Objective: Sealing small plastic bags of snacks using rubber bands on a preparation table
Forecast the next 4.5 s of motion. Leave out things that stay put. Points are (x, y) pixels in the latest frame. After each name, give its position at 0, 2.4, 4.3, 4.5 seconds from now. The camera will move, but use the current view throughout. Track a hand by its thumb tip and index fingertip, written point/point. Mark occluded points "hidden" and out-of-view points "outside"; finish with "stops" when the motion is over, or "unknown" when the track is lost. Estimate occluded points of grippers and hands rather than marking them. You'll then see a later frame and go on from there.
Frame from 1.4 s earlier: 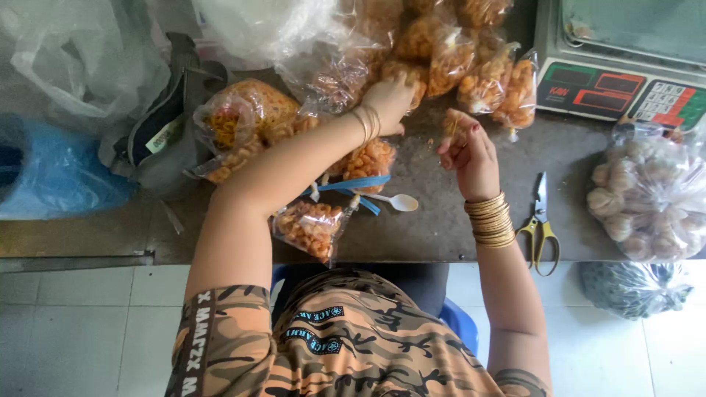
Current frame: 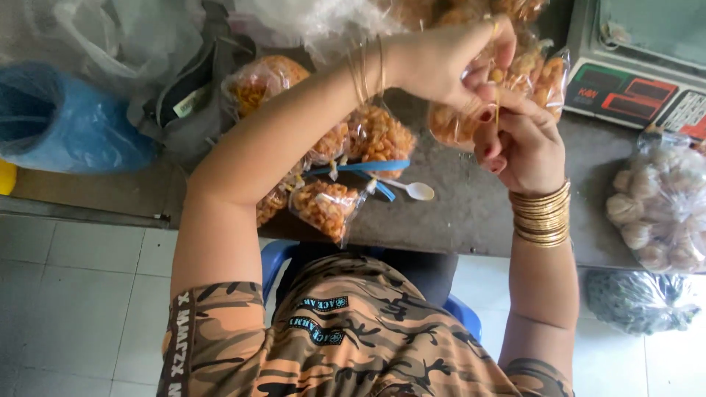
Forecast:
small clear bag of orange snacks: (455, 124) (382, 113) stops
large clear bag of orange snacks: (336, 22) (366, 16) (331, 16) (331, 16)
left hand: (488, 105)/(502, 68) outside unknown
right hand: (499, 122)/(483, 88) (421, 174)/(422, 164) (452, 178)/(452, 168) (452, 189)/(451, 179)

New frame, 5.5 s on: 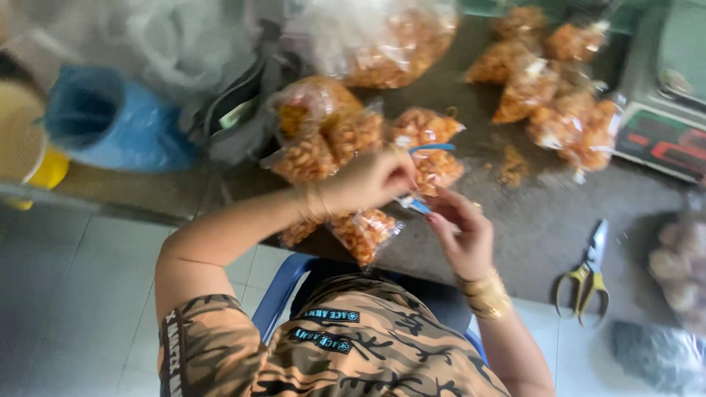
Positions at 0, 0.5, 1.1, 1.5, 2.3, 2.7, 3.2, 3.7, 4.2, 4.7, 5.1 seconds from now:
bunch of snack bags on a blue string: (355, 182) (355, 182) (355, 182) (355, 182) (355, 182) (355, 182) (355, 182) (355, 182) (370, 182) (375, 175) (372, 165)
small clear bag of orange snacks: (425, 127) (425, 127) (425, 127) (425, 127) (425, 127) (425, 127) (425, 127) (425, 127) (425, 127) (437, 135) (408, 150)
small clear bag of orange snacks: (524, 94) (524, 94) (524, 94) (532, 91) (514, 149) (431, 174) (434, 146) (411, 84) (413, 85) (405, 88) (403, 80)
white plastic spoon: (449, 217) (449, 217) (449, 217) (449, 217) (449, 217) (449, 217) (449, 217) (449, 217) (449, 217) (448, 217) (520, 230)
left hand: (410, 179)/(410, 176) (516, 213)/(518, 211) (549, 49)/(540, 28) (544, 62)/(544, 62) (570, 113)/(580, 113) (503, 170)/(517, 154) (483, 132)/(502, 113) (434, 109)/(441, 107) (412, 137)/(403, 147) (403, 120)/(388, 125) (384, 93)/(358, 110)
right hand: (437, 212)/(437, 199) (510, 218)/(510, 211) (570, 243)/(562, 211) (586, 236)/(564, 200) (553, 178)/(541, 141) (522, 168)/(510, 171) (489, 154)/(499, 158) (452, 152)/(444, 134) (457, 130)/(452, 132) (440, 221)/(450, 209) (528, 237)/(533, 241)

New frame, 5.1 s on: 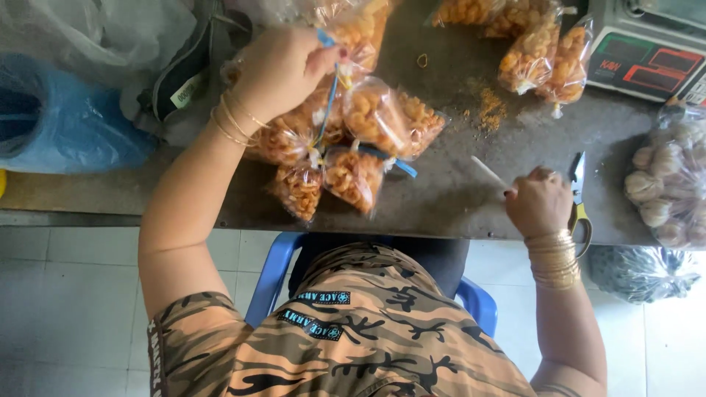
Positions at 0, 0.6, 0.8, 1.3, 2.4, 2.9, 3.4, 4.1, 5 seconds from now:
bunch of snack bags on a blue string: (340, 135) (364, 114) (416, 129) (434, 153) (396, 179) (365, 142) (363, 121) stops
left hand: (340, 50)/(314, 74) outside outside (331, 17)/(331, 48) (436, 90)/(427, 123) (389, 40)/(396, 44) (241, 85)/(247, 94) (352, 168)/(356, 164) (468, 149)/(466, 148)
right hand: (506, 185)/(511, 187) (532, 106)/(510, 126) (632, 69)/(621, 92) (631, 123)/(633, 147) (373, 145)/(381, 130) (378, 113)/(380, 109) (454, 95)/(471, 74) (404, 197)/(407, 181) (590, 48)/(589, 44)

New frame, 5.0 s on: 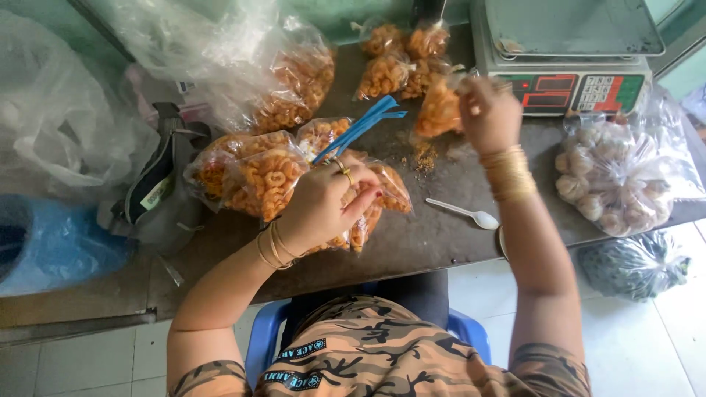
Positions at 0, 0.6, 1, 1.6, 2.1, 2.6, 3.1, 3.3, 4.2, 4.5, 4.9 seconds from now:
small clear bag of orange snacks: (439, 108) (397, 235) (403, 220) (353, 259) (364, 285) (254, 70) (307, 83) (303, 83) (281, 117) stops
left hand: (376, 188)/(374, 188) (408, 212)/(424, 178) (419, 188)/(431, 181) (400, 248)/(411, 228) (369, 271)/(378, 241) (286, 104)/(281, 100) (306, 132)/(300, 138) (294, 127)/(289, 148) (204, 181)/(202, 185) (254, 190)/(255, 194) (383, 201)/(384, 197)
right hand: (467, 93)/(465, 91) (422, 212)/(412, 188) (461, 221)/(413, 171) (437, 229)/(410, 222) (384, 277)/(388, 270) (324, 136)/(305, 138) (313, 138)/(321, 132) (304, 127)/(315, 139) (365, 174)/(364, 172) (314, 221)/(310, 188) (413, 214)/(401, 224)

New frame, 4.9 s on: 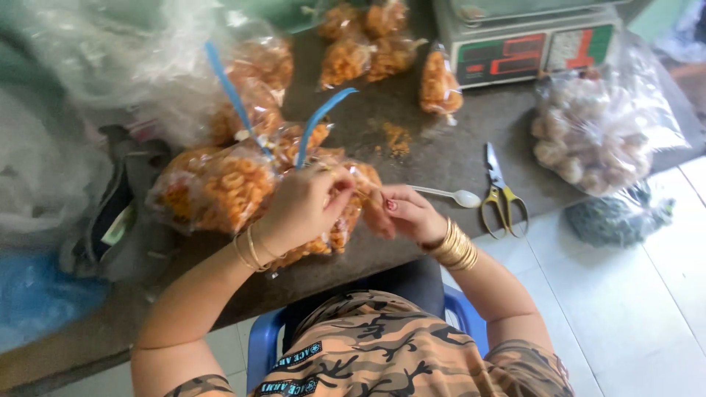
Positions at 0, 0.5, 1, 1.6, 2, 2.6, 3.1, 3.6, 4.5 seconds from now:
bunch of snack bags on a blue string: (281, 187) (281, 187) (281, 187) (281, 187) (281, 187) (281, 187) (281, 187) (282, 174) (280, 168)
small clear bag of orange snacks: (439, 84) (433, 70) (377, 199) (332, 209) (388, 247) (305, 231) (224, 133) (205, 111) hidden
left hand: (350, 193)/(350, 188) (348, 183)/(345, 180) (390, 191)/(395, 152) (379, 170)/(390, 156) (360, 202)/(373, 194) (325, 183)/(312, 129) (228, 95)/(220, 86) (194, 90)/(190, 99) (167, 191)/(175, 194)
right hand: (381, 203)/(372, 214) (443, 95)/(450, 97) (382, 182)/(386, 168) (416, 207)/(349, 147) (360, 187)/(368, 168) (345, 175)/(315, 159) (281, 119)/(298, 124) (215, 104)/(230, 73) (279, 128)/(271, 123)

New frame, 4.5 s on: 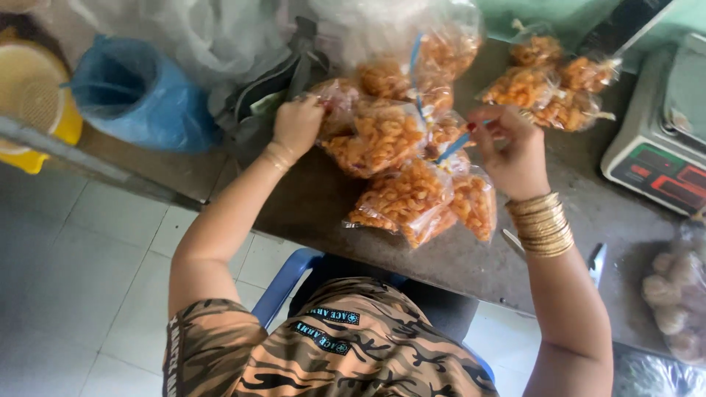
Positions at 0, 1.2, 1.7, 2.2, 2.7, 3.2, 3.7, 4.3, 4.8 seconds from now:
bunch of snack bags on a blue string: (410, 160) (410, 160) (410, 160) (410, 160) (410, 160) (410, 160) (410, 160) (428, 151) (421, 148)
small clear bag of orange snacks: (518, 88) (545, 72) (606, 158) (683, 173) (580, 162) (543, 152) (579, 73) (468, 116) (500, 132)
left hand: (318, 109)/(320, 115) (520, 70)/(524, 64) (603, 162)/(618, 152) (629, 141)/(649, 136) (618, 139)/(641, 136) (588, 131)/(616, 97) (578, 50)/(588, 53) (478, 110)/(479, 106) (445, 66)/(449, 67)
right hand: (474, 124)/(471, 116) (554, 69)/(554, 63) (627, 164)/(648, 143) (666, 235)/(620, 157) (579, 213)/(583, 145) (596, 141)/(583, 116) (583, 103)/(597, 110) (500, 120)/(498, 111) (494, 152)/(500, 149)

